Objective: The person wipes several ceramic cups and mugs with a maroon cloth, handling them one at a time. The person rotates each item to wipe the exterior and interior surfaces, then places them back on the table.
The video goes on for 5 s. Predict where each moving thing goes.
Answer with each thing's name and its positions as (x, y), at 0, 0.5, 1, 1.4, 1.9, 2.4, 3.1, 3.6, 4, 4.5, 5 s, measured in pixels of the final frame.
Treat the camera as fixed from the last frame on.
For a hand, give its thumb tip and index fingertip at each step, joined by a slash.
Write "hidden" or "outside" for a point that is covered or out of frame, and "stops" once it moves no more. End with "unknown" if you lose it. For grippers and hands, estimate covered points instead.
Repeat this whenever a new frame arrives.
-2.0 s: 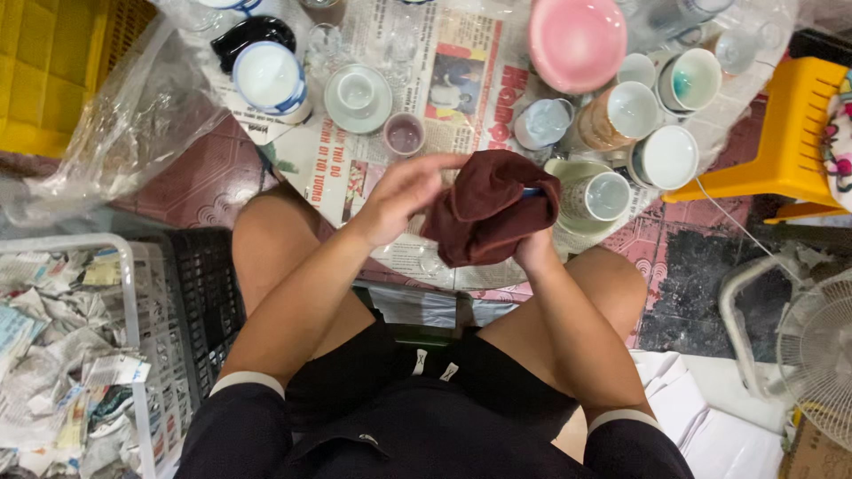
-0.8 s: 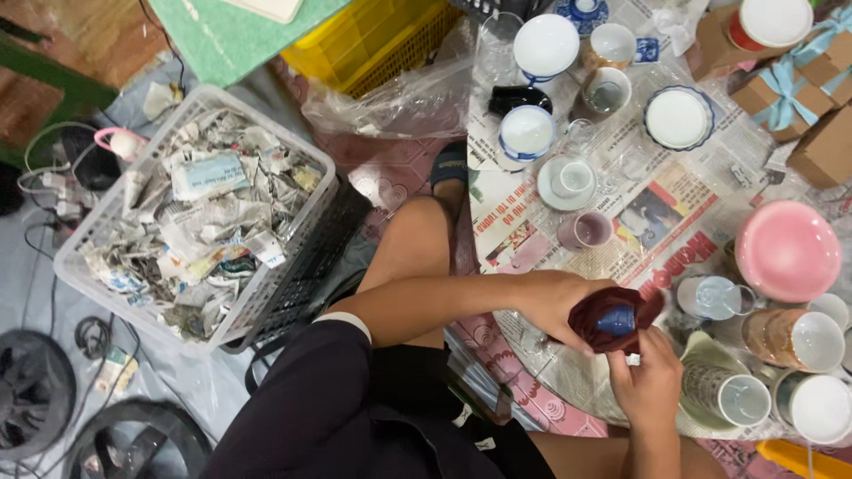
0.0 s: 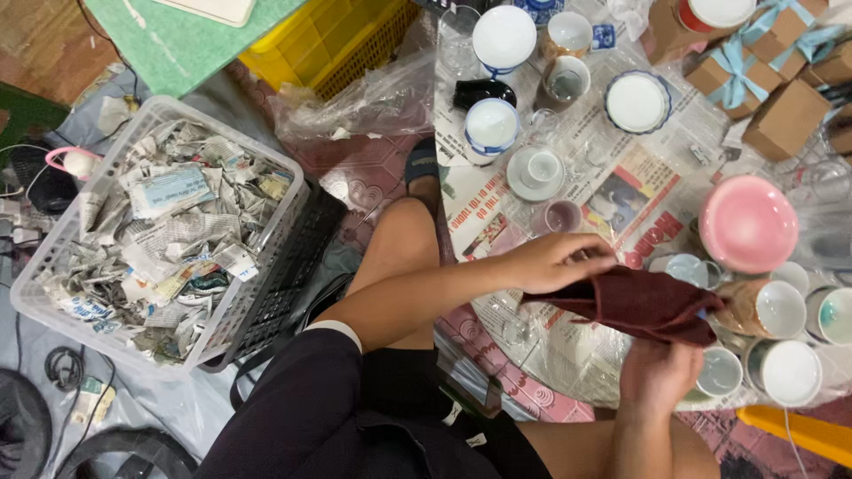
maroon cloth: (642, 303) (669, 302) (652, 296) (648, 303) (629, 298) (603, 324) (593, 320) (606, 317) (606, 327) (596, 336) (601, 332)
tall blue ceramic cup: (695, 314) (712, 316) (705, 306) (705, 308) (650, 298) (623, 302) (606, 297) (619, 292) (608, 304) stops
left hand: (612, 267)/(618, 262) (613, 282)/(618, 262) (608, 263)/(634, 245) (609, 286)/(617, 284) (611, 281)/(621, 274) (610, 285)/(612, 280) (603, 275)/(595, 278) (601, 310)/(617, 268) (602, 275)/(593, 287) (590, 328)/(621, 283) (603, 309)/(612, 292)
right hand: (685, 325)/(681, 301) (696, 324)/(692, 306) (691, 325)/(694, 297) (701, 325)/(696, 300) (646, 320)/(644, 314) (615, 328)/(606, 325) (588, 323)/(589, 312) (625, 315)/(613, 310) (599, 326)/(600, 314) (641, 332)/(611, 334) (609, 332)/(596, 325)

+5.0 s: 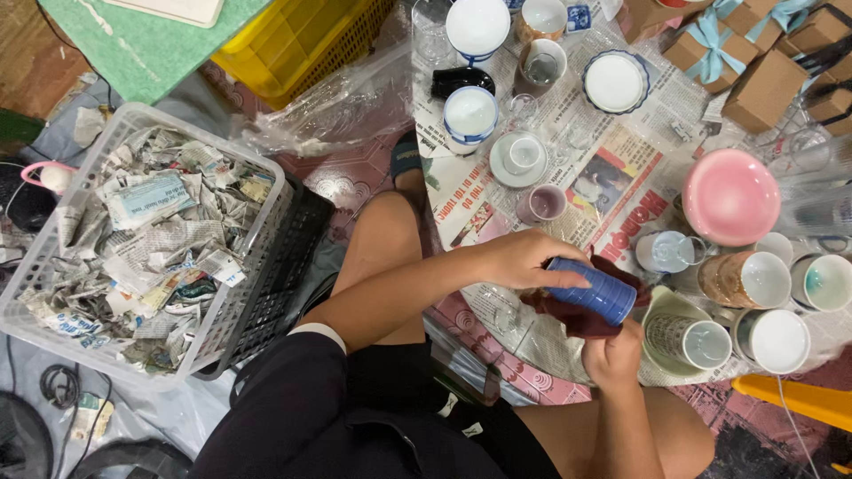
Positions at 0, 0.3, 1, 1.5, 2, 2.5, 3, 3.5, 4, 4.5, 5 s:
maroon cloth: (586, 314) (584, 311) (582, 307) (583, 310) (598, 311) (586, 308) (625, 297) (576, 292) (585, 299) (601, 296) (598, 300)
tall blue ceramic cup: (592, 290) (596, 284) (589, 276) (583, 286) (609, 283) (591, 275) (591, 288) (569, 266) (574, 269) stops
left hand: (583, 291)/(592, 274) (573, 305)/(604, 267) (571, 302)/(591, 258) (571, 281)/(574, 271) (587, 306)/(628, 261) (573, 299)/(606, 252) (573, 324)/(602, 265) (560, 318)/(570, 264) (562, 269)/(588, 234) (564, 271)/(566, 276) (564, 280)/(567, 278)
right hand: (593, 314)/(581, 308) (620, 305)/(600, 311) (610, 304)/(587, 310) (582, 313)/(575, 306) (627, 306)/(589, 312) (595, 302)/(570, 304) (597, 302)/(621, 293) (549, 292)/(605, 257) (558, 309)/(608, 260) (572, 299)/(620, 273) (597, 295)/(602, 269)

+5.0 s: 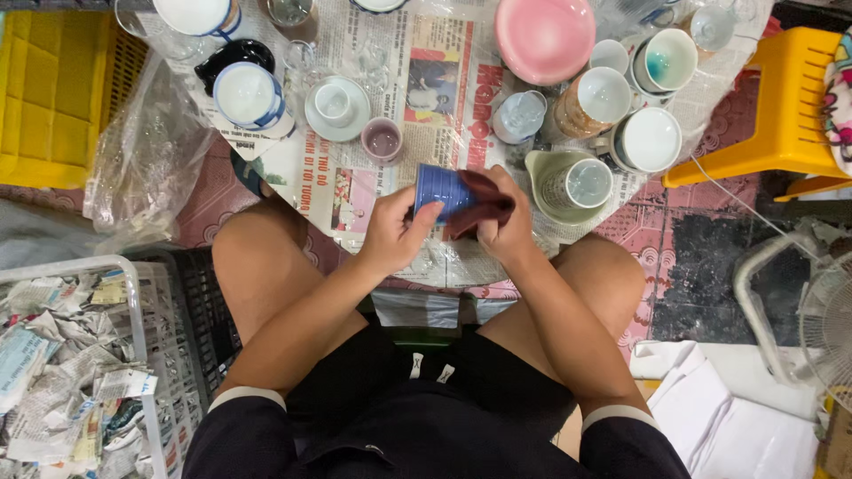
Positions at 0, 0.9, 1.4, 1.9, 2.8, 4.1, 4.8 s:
maroon cloth: (482, 205) (473, 163) (474, 131) (473, 99) (487, 145) (422, 222) (437, 202)
tall blue ceramic cup: (443, 193) outside outside outside outside stops
small pink ceramic cup: (382, 140) (382, 140) (382, 140) (382, 137) (382, 132) (396, 217) (437, 168)
left hand: (436, 208)/(441, 203) outside outside outside (387, 165)/(387, 141) (414, 187)/(416, 196) (417, 157)/(431, 148)
right hand: (476, 201)/(471, 173) (485, 169)/(473, 143) (527, 121)/(489, 99) (528, 83)/(483, 60) (552, 138)/(512, 115) (422, 230)/(418, 208) (447, 208)/(435, 180)

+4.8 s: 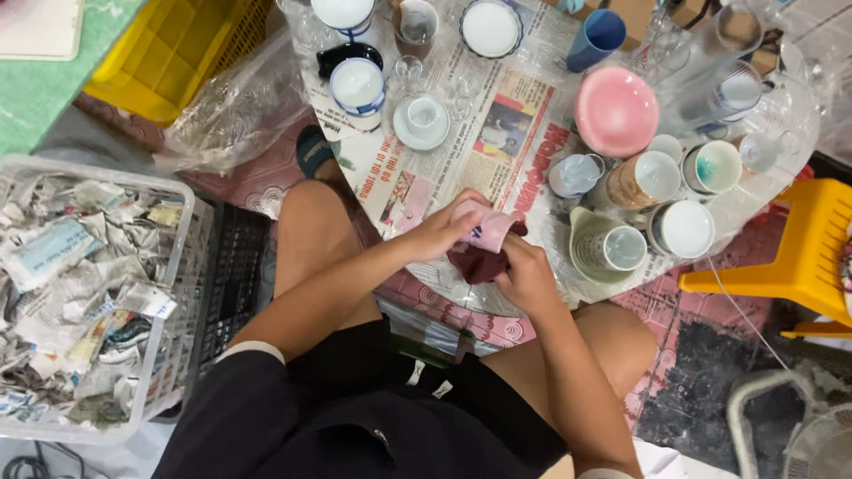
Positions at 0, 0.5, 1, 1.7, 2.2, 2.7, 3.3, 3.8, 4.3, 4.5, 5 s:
maroon cloth: (482, 259) (498, 254) (488, 252) (491, 257) (498, 246) (489, 257) (580, 237) (490, 220) (496, 241) (510, 236) (507, 259)
small pink ceramic cup: (485, 228) (490, 225) (474, 223) (476, 225) (481, 219) (472, 228) (482, 237) (468, 239) (454, 241) (470, 242) (482, 242)
left hand: (477, 215)/(489, 210) (470, 244)/(484, 196) (471, 217)/(480, 204) (466, 216)/(481, 201) (474, 246)/(482, 191) (467, 233)/(475, 208) (474, 227)/(471, 224) (459, 210)/(475, 210) (465, 259)/(475, 222) (477, 265)/(483, 212) (475, 245)/(498, 211)
right hand: (490, 268)/(487, 240) (500, 243)/(493, 240) (491, 252)/(486, 234) (493, 249)/(489, 233) (495, 235)/(487, 236) (479, 258)/(482, 236) (586, 234)/(578, 187) (482, 257)/(518, 220) (488, 282)/(502, 268) (496, 280)/(499, 261) (558, 271)/(500, 241)

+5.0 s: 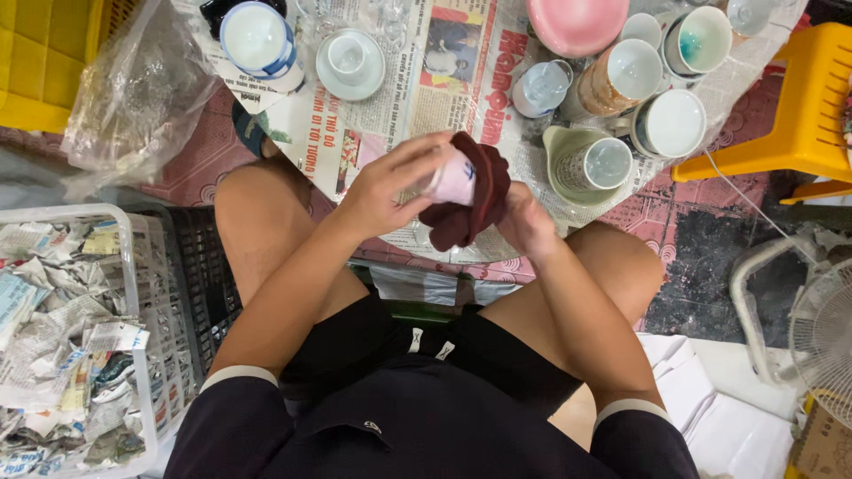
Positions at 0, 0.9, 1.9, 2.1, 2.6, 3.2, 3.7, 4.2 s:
maroon cloth: (477, 200) (473, 169) (499, 141) (555, 118) (431, 166) (430, 165) (447, 188) (464, 202)
small pink ceramic cup: (453, 177) (418, 166) (437, 146) (432, 147) hidden hidden (419, 184) (432, 182)
left hand: (436, 193)/(451, 151) (397, 147)/(431, 152) (430, 171)/(426, 136) (429, 188)/(421, 139) (439, 211)/(440, 147) (448, 211)/(430, 145) (444, 232)/(424, 155) (446, 241)/(433, 173)
right hand: (533, 203)/(466, 179) (437, 243)/(471, 211) (514, 163)/(525, 127) (543, 162)/(577, 128) (473, 184)/(470, 163) (456, 203)/(467, 132) (452, 207)/(468, 144) (498, 168)/(483, 143)

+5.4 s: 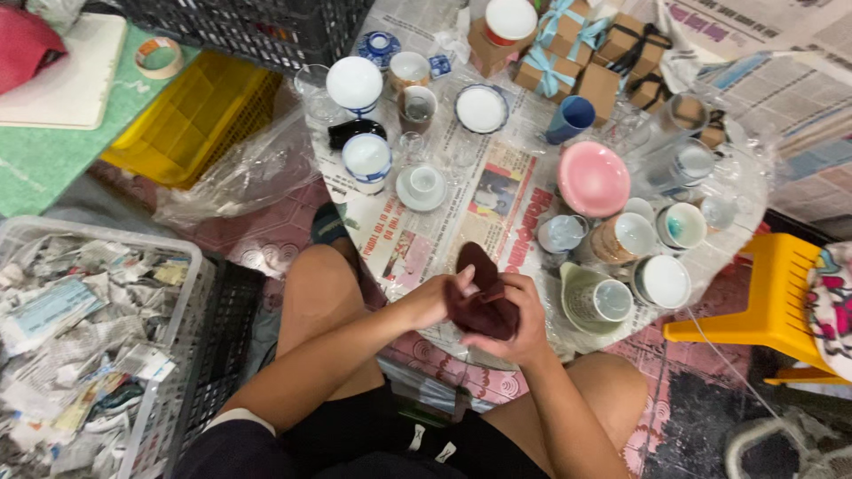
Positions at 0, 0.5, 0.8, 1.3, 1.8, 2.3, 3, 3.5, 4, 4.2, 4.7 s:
maroon cloth: (481, 298) (491, 311) (499, 307) (485, 289) (544, 283) (494, 294) (485, 306) (476, 307) (508, 305) (519, 291) (481, 303)
small pink ceramic cup: (469, 283) (467, 291) (477, 303) (467, 269) (448, 245) (457, 272) (475, 290) (470, 282) (482, 286) (491, 275) (463, 289)
left hand: (471, 275)/(468, 308) (476, 311)/(469, 285) (481, 337)/(475, 280) (450, 255)/(470, 280) (419, 230)/(447, 240) (439, 258)/(458, 261) (467, 291)/(460, 275) (472, 309)/(466, 257) (471, 277)/(487, 272) (481, 295)/(491, 256) (377, 462)/outside
right hand: (467, 337)/(502, 289) (491, 313)/(503, 281) (518, 288)/(496, 281) (472, 313)/(505, 273) (589, 285)/(562, 261) (495, 323)/(486, 297) (475, 335)/(468, 315) (484, 319)/(476, 308) (499, 322)/(498, 305) (508, 309)/(508, 295) (494, 303)/(486, 289)

